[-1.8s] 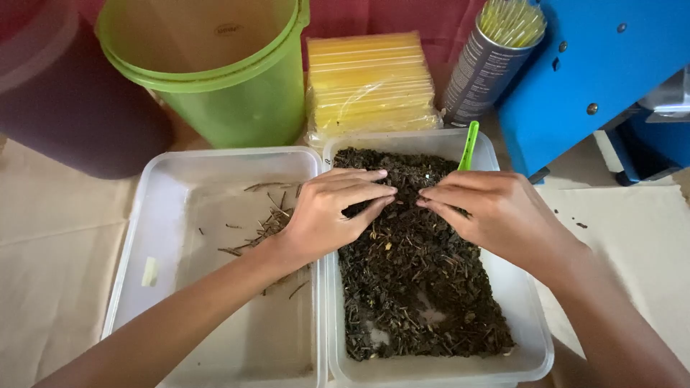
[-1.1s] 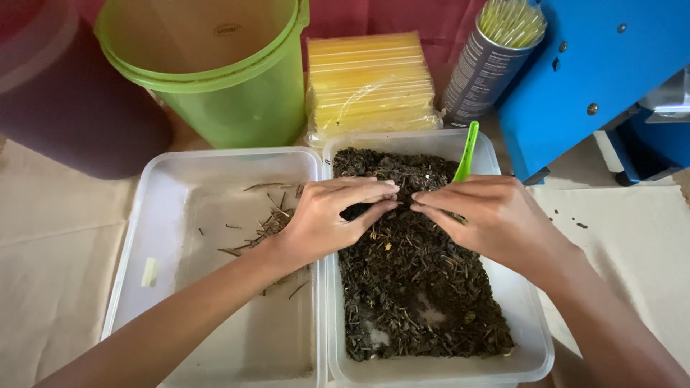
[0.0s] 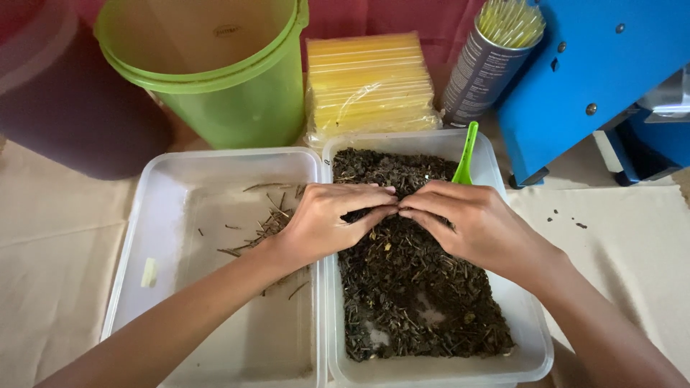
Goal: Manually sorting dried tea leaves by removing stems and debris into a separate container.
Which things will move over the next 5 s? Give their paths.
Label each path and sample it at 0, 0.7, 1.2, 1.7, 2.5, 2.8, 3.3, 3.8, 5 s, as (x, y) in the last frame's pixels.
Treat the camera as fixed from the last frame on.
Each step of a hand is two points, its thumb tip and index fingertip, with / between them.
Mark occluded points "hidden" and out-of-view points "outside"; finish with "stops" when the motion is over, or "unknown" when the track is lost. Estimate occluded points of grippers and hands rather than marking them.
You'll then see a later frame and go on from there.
small bunch of thin tea stems: (398, 206) (397, 209) (397, 211) (389, 189) (391, 186) (391, 186) (394, 186) (370, 175) (382, 182)
left hand: (389, 210)/(395, 200) (396, 215)/(397, 205) (396, 217)/(397, 210) (385, 193)/(382, 193) (386, 193)/(385, 186) (387, 192)/(386, 185) (384, 190)/(386, 185) (363, 178)/(368, 172) (376, 183)/(377, 178)
right hand: (410, 222)/(397, 209) (408, 222)/(399, 210) (407, 225)/(397, 212) (449, 190)/(434, 170) (436, 198)/(429, 199) (437, 197)/(428, 187) (447, 198)/(431, 195) (405, 209)/(382, 175) (407, 197)/(408, 191)

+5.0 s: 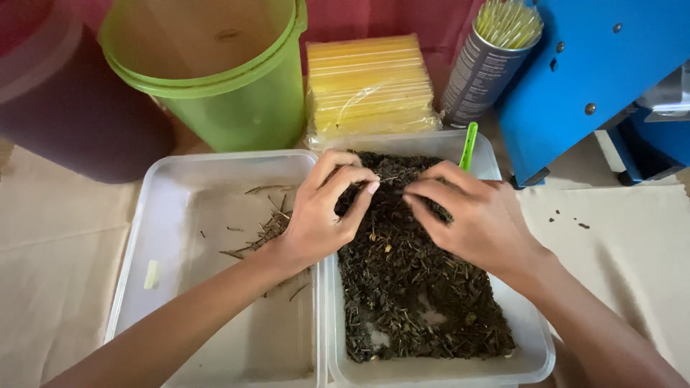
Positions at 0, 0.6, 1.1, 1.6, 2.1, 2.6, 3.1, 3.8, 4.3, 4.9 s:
green plastic spoon: (466, 162) (466, 162) (466, 162) (466, 162) (466, 162) (466, 162) (466, 162) (466, 162) (468, 175) (454, 165)
small bunch of thin tea stems: (381, 182) (393, 195) (395, 201) (393, 205) (391, 197) (378, 195) (314, 216) (338, 231) hidden hidden
left hand: (374, 184)/(376, 178) (379, 198)/(391, 195) (389, 205)/(393, 198) (384, 212)/(396, 206) (381, 197)/(390, 194) (373, 189)/(385, 187) (316, 226)/(320, 212) (339, 232)/(340, 227) (397, 213)/(397, 212) (380, 179)/(380, 196)
right hand: (405, 197)/(407, 191) (413, 199)/(401, 197) (410, 208)/(400, 210) (404, 207)/(395, 204) (405, 199)/(403, 204) (394, 196)/(393, 200) (328, 220)/(320, 222) (351, 240)/(335, 225) (463, 155)/(483, 162) (444, 159)/(453, 129)

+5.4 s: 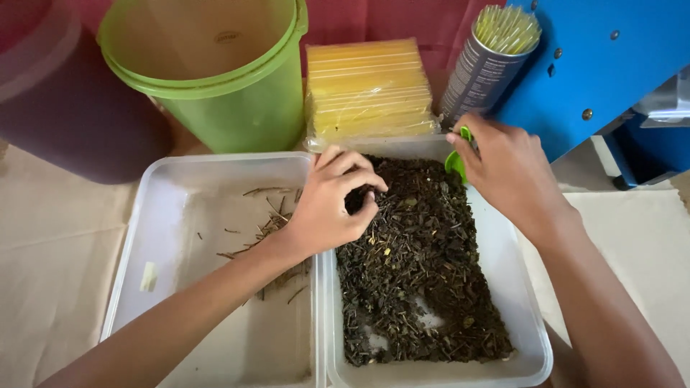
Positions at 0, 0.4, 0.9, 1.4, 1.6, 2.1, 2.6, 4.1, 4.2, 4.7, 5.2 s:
green plastic spoon: (457, 157) (452, 175) (447, 186) (443, 158) (457, 162) (471, 229) (434, 230) (395, 167) (395, 174) (458, 162) (455, 167)
left hand: (374, 195)/(385, 193) (384, 207)/(380, 203) (381, 188)/(385, 185) (382, 191)/(392, 187) (383, 198)/(391, 195) (385, 196)/(393, 189) (379, 192)/(388, 190) (362, 167)/(369, 165) (360, 166)/(367, 164) (375, 178)/(380, 176) (382, 191)/(388, 187)
right hand: (453, 139)/(465, 145) (434, 171)/(434, 166) (433, 166)/(434, 185) (441, 154)/(445, 155) (457, 148)/(463, 154) (442, 203)/(453, 218) (414, 203)/(419, 188) (442, 189)/(397, 161) (449, 189)/(396, 168) (487, 167)/(475, 151) (461, 155)/(459, 96)

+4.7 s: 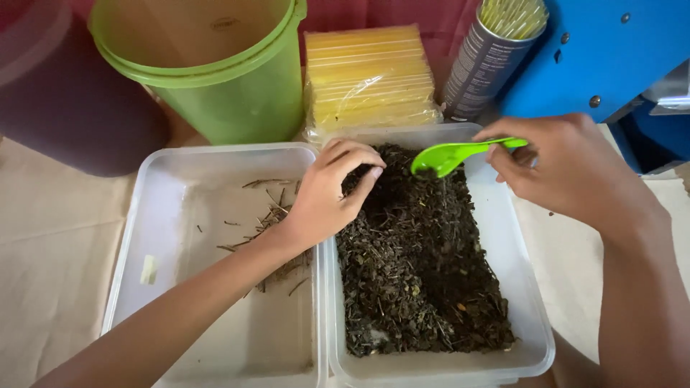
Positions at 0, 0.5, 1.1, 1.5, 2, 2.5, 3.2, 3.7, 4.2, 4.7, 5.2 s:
small bunch of thin tea stems: hidden hidden hidden hidden hidden hidden hidden hidden (383, 204) (384, 181) (384, 184)
left hand: (378, 169)/(383, 167) (385, 182)/(391, 178) (373, 163)/(381, 142) (374, 165)/(383, 154) (366, 153)/(376, 146) (363, 152)/(378, 157) (377, 171)/(381, 167) (378, 197)/(385, 187) (382, 214)/(387, 202) (382, 188)/(386, 183) (384, 191)/(385, 186)
right hand: (493, 157)/(481, 141) (466, 146)/(465, 84) (397, 199)/(390, 181) (394, 230)/(390, 222) (422, 206)/(419, 189) (404, 222)/(393, 211) (398, 217)/(381, 206) (408, 194)/(399, 179) (382, 217)/(385, 201) (411, 311)/(400, 305) (394, 238)/(383, 226)

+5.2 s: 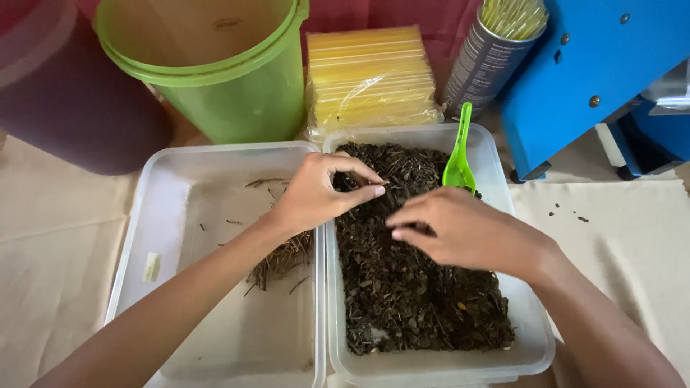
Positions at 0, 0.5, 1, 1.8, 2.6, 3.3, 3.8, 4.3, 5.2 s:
small bunch of thin tea stems: (384, 184) (380, 169) (378, 166) (375, 169) (378, 171) (369, 162) (373, 160) (377, 165) (389, 177)
left hand: (384, 191)/(385, 186) (381, 178)/(385, 175) (372, 173)/(384, 166) (369, 169)/(377, 176) (371, 172)/(380, 170) (360, 164)/(370, 172) (365, 165)/(372, 172) (369, 168)/(374, 167) (375, 180)/(381, 177)
right hand: (393, 238)/(383, 226) (438, 261)/(444, 264) (404, 198)/(394, 194) (413, 162)/(408, 155) (432, 158)/(406, 154) (412, 163)/(409, 163) (433, 164)/(410, 160) (456, 212)/(459, 214) (417, 185)/(408, 180)

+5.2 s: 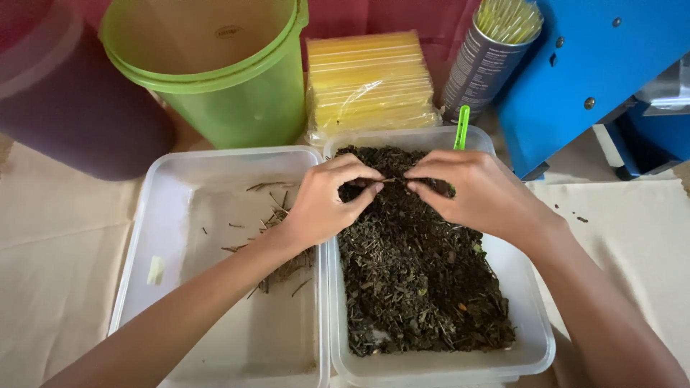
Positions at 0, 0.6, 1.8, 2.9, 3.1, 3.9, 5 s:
small bunch of thin tea stems: (389, 180) (390, 186) (386, 185) (387, 177) (386, 176) (388, 187) (376, 171)
right hand: (416, 187)/(408, 182) (400, 188)/(404, 193) (396, 188)/(391, 186) (402, 183)/(395, 178) (401, 182)/(393, 177) (397, 189)/(387, 190) (408, 221)/(403, 211)

